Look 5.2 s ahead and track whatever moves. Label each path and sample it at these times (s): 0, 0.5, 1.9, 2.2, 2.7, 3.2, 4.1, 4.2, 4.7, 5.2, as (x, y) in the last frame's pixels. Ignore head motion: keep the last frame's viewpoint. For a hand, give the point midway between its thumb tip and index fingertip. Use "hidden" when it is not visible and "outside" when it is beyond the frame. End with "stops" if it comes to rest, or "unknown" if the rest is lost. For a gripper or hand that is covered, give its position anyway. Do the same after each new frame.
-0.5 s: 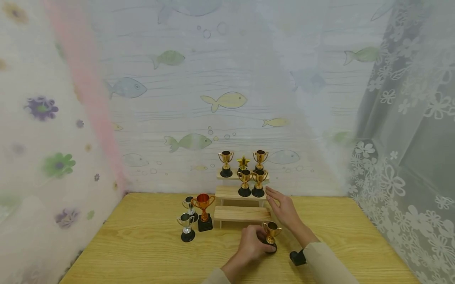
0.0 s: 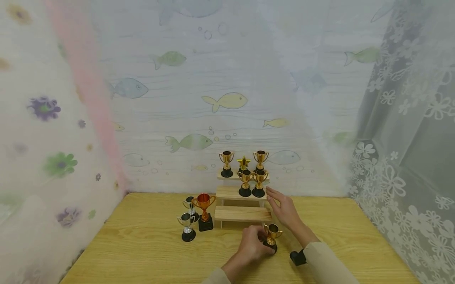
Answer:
small gold trophy cup with black base: (245, 184) (245, 184) (245, 183) (245, 183) (245, 183) (244, 182) (241, 188) (241, 190) (242, 197) (244, 209)
left hand: (270, 245) (255, 230) (244, 188) (244, 187) (245, 189) (244, 188) (242, 196) (242, 196) (243, 203) (244, 216)

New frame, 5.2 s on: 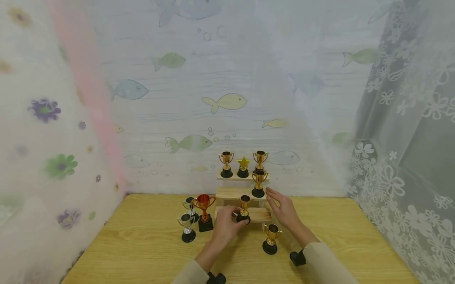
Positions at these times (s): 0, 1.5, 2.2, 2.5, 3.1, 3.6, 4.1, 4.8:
small gold trophy cup with black base: (244, 209) (252, 234) stops
left hand: (244, 216) (252, 241) (245, 238) (240, 230) (240, 207) (246, 194) (252, 189) (257, 187)

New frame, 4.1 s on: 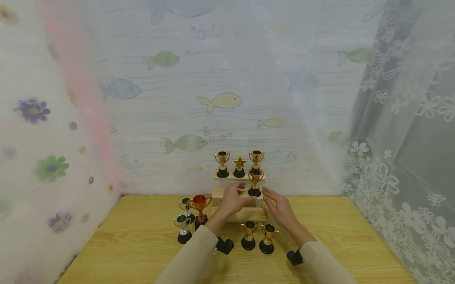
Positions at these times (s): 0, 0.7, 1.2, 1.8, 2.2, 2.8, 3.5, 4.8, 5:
small gold trophy cup with black base: (255, 184) (255, 183) (255, 183) (253, 184) (249, 187) (243, 191) (236, 205) (230, 229) (230, 232)
left hand: (249, 189) (253, 187) (255, 188) (252, 190) (249, 193) (244, 197) (238, 212) (231, 236) (231, 240)

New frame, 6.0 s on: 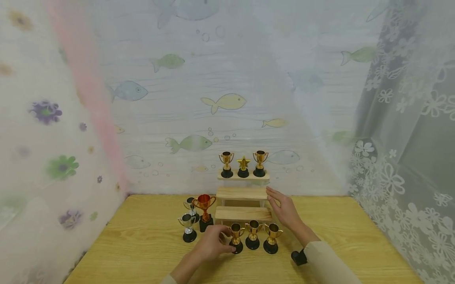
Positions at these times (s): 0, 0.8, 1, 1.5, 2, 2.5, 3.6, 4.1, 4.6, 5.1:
small gold trophy cup with black base: (227, 164) (227, 164) (227, 164) (227, 164) (227, 165) (227, 164) (227, 165) (228, 167) (227, 169) (229, 173)
left hand: (233, 243) (219, 189) (217, 178) (223, 167) (225, 168) (226, 169) (228, 172) (229, 174) (229, 177) (230, 181)

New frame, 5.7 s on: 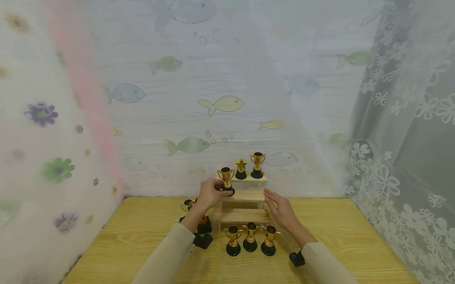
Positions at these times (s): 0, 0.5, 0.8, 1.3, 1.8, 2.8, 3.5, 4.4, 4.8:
small gold trophy cup with black base: (226, 181) (224, 188) (223, 191) (222, 196) (219, 203) (216, 217) (215, 227) (215, 235) (215, 236)
left hand: (228, 189) (226, 196) (226, 201) (224, 205) (222, 212) (217, 226) (216, 235) (215, 243) (215, 243)

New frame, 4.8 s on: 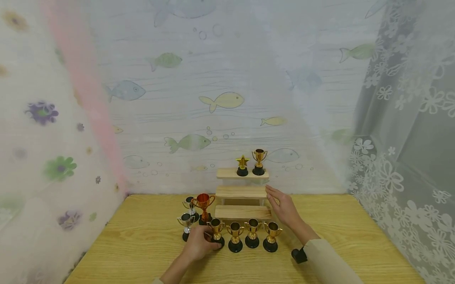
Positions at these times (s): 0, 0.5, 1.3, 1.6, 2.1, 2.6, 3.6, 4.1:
left hand: (217, 240) (217, 242) (208, 241) (206, 236) (212, 216) (229, 186) (236, 165) (239, 168)

